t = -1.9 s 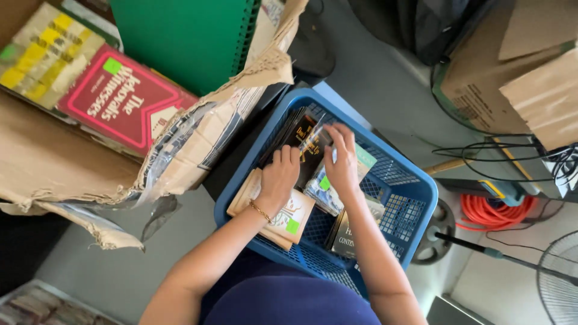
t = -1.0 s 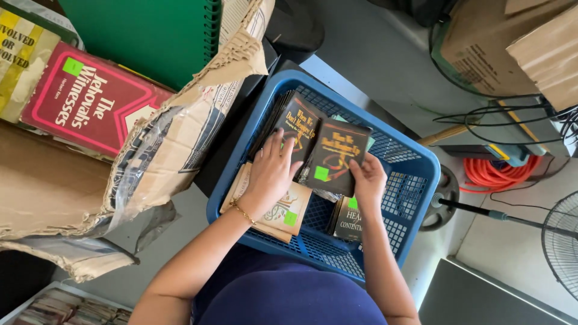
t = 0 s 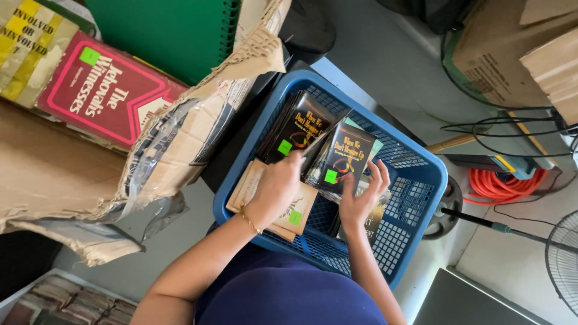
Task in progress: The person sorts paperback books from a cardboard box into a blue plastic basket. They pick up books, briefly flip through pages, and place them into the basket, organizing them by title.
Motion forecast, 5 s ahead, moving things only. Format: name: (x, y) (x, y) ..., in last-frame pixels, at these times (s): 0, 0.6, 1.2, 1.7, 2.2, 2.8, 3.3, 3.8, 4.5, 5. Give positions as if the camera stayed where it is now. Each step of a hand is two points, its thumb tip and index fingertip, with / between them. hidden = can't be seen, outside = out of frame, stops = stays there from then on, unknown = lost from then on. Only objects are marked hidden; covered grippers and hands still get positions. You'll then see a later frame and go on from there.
black 'When We Don't Measure Up' booklet: (323, 141) (356, 155) (352, 155) hidden hidden hidden hidden hidden hidden hidden
black 'When We Don't Measure Up' booklet: (300, 131) (300, 131) (326, 128) (350, 155) (355, 153) hidden hidden hidden hidden hidden
black 'When We Don't Measure Up' booklet: hidden hidden (313, 128) (313, 128) (314, 124) (351, 153) (349, 154) (349, 154) hidden hidden
black 'When We Don't Measure Up' booklet: hidden hidden hidden hidden (327, 136) (327, 136) (327, 136) (322, 139) (375, 151) (355, 156)
left hand: (300, 169)/(300, 160) (294, 164)/(288, 135) (307, 151)/(304, 144) (285, 150)/(277, 131) (294, 151)/(286, 143) (287, 152)/(282, 126) (281, 149)/(275, 125) (283, 144)/(275, 129) (319, 160)/(311, 151) (281, 126)/(279, 124)
right hand: (348, 171)/(369, 158) (356, 167)/(376, 164) (349, 163)/(353, 150) (346, 174)/(359, 171) (356, 165)/(367, 155) (359, 175)/(365, 175) (351, 172)/(366, 164) (335, 173)/(349, 160) (350, 164)/(353, 156) (343, 170)/(354, 168)

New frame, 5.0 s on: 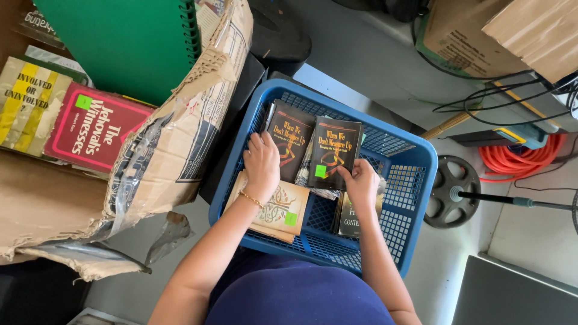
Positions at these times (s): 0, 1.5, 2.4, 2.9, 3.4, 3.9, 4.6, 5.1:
black 'When We Don't Measure Up' booklet: (288, 141) (337, 155) (337, 155) hidden hidden hidden hidden hidden
black 'When We Don't Measure Up' booklet: hidden (290, 142) (294, 138) (346, 156) (340, 158) (342, 158) hidden hidden
black 'When We Don't Measure Up' booklet: hidden hidden hidden (289, 136) (292, 144) (313, 131) (341, 152) (344, 156)
black 'When We Don't Measure Up' booklet: hidden hidden hidden hidden hidden (286, 132) (286, 132) (299, 141)
left hand: (267, 139)/(265, 138) (289, 146)/(284, 120) (283, 139)/(276, 135) (304, 157)/(304, 151) (274, 145)/(269, 142) (293, 147)/(290, 137) (327, 152)/(321, 119) (293, 144)/(279, 120)
right hand: (337, 170)/(347, 167) (348, 169)/(365, 153) (339, 165)/(346, 154) (355, 155)/(355, 157) (348, 160)/(359, 153) (340, 153)/(353, 138) (344, 159)/(365, 144) (337, 164)/(354, 145)

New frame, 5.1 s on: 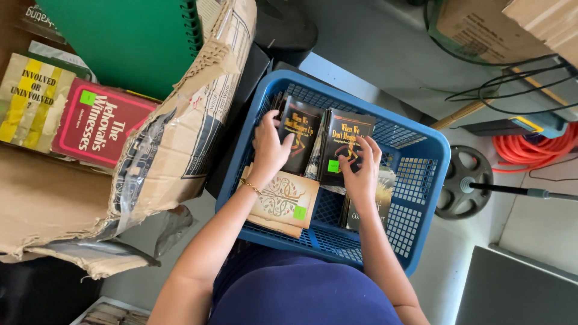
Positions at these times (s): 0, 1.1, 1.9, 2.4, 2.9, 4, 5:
black 'When We Don't Measure Up' booklet: (297, 135) (342, 148) (336, 150) (338, 149) (355, 149) hidden hidden
black 'When We Don't Measure Up' booklet: hidden (289, 134) (289, 134) (296, 132) (330, 148) (339, 154) hidden
black 'When We Don't Measure Up' booklet: hidden hidden hidden hidden (282, 139) (300, 133) (336, 149)
left hand: (293, 137)/(278, 113) (272, 134)/(270, 125) (281, 150)/(271, 118) (284, 131)/(277, 118) (318, 137)/(307, 126) (292, 136)/(284, 129) (268, 138)/(256, 133)
right hand: (339, 157)/(357, 137) (351, 157)/(364, 149) (346, 160)/(360, 148) (349, 159)/(361, 148) (366, 155)/(373, 146) (365, 160)/(377, 145) (349, 165)/(359, 152)

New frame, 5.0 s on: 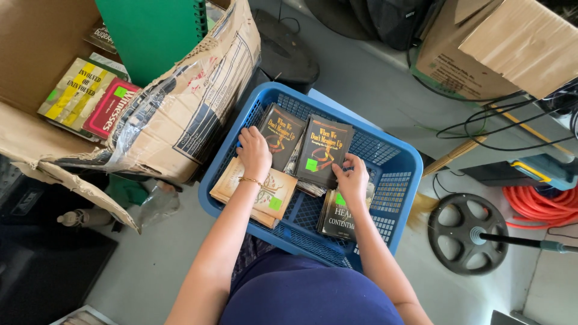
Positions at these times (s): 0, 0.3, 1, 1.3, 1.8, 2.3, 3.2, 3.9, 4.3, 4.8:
black 'When We Don't Measure Up' booklet: (280, 136) (283, 130) (325, 150) (326, 153) (326, 153) hidden hidden hidden hidden hidden
black 'When We Don't Measure Up' booklet: hidden hidden (278, 135) (278, 135) (309, 117) (330, 151) (326, 152) (326, 152) hidden hidden
black 'When We Don't Measure Up' booklet: hidden hidden hidden hidden hidden (283, 138) (283, 138) (278, 117) (333, 150) (326, 154)
left hand: (267, 141)/(256, 134) (273, 138)/(265, 134) (295, 149)/(292, 142) (270, 151)/(262, 125) (296, 127)/(291, 121) (281, 143)/(273, 127) (264, 147)/(262, 135) (273, 129)/(268, 123) (317, 159)/(311, 142) (293, 142)/(287, 126)
right hand: (335, 167)/(346, 158) (341, 165)/(350, 154) (339, 168)/(342, 165) (342, 170)/(348, 160) (341, 156)/(341, 144) (335, 165)/(347, 158) (334, 165)/(347, 155) (343, 161)/(351, 156) (346, 158)/(348, 158) (335, 158)/(355, 147)

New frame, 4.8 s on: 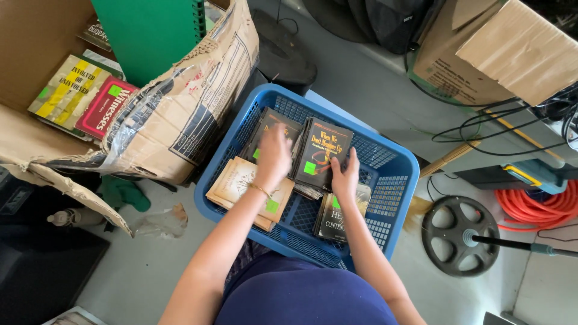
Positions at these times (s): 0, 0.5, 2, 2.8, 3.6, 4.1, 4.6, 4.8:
black 'When We Don't Measure Up' booklet: (273, 137) (279, 122) (325, 155) hidden hidden hidden hidden hidden
black 'When We Don't Measure Up' booklet: hidden (285, 147) (308, 120) (326, 152) (326, 152) (326, 152) hidden hidden
black 'When We Don't Measure Up' booklet: hidden hidden (271, 134) (271, 134) (271, 134) (279, 113) (330, 147) (327, 148)
left hand: (290, 142)/(284, 125) (272, 132)/(266, 126) (292, 128)/(290, 133) (262, 136)/(259, 136) (276, 144)/(258, 133) (276, 129)/(266, 119) (318, 150)/(305, 122) (310, 140)/(303, 117)
right hand: (332, 159)/(352, 148) (340, 158)/(356, 145) (344, 156)/(352, 145) (349, 158)/(354, 155) (348, 158)/(350, 154) (354, 157)/(356, 150) (343, 169)/(346, 167) (338, 171)/(349, 161)

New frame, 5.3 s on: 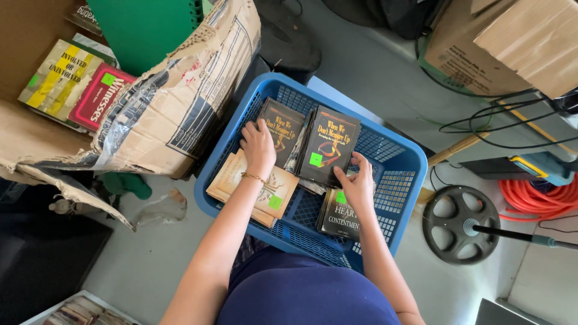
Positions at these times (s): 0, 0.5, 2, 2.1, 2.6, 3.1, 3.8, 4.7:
black 'When We Don't Measure Up' booklet: (280, 133) (295, 106) (326, 149) (326, 149) hidden hidden hidden hidden
brown 'Why Is Life So Unfair' booklet: hidden (288, 139) (278, 135) (270, 122) (330, 148) (330, 150) hidden hidden
brown 'Why Is Life So Unfair' booklet: hidden hidden hidden (277, 140) (277, 140) (276, 136) (338, 140) (331, 147)
brown 'Why Is Life So Unfair' booklet: hidden hidden hidden hidden hidden hidden (271, 133) (288, 111)
left hand: (267, 135)/(263, 125) (287, 122)/(282, 118) (264, 136)/(259, 123) (261, 130)/(257, 118) (307, 149)/(304, 140) (276, 144)/(257, 124) (320, 139)/(314, 135) (278, 117)/(275, 117)
right hand: (335, 170)/(353, 156) (353, 160)/(362, 148) (355, 158)/(368, 146) (365, 157)/(376, 147) (338, 163)/(341, 160) (347, 159)/(358, 150) (340, 155)/(339, 154) (344, 156)/(364, 142)

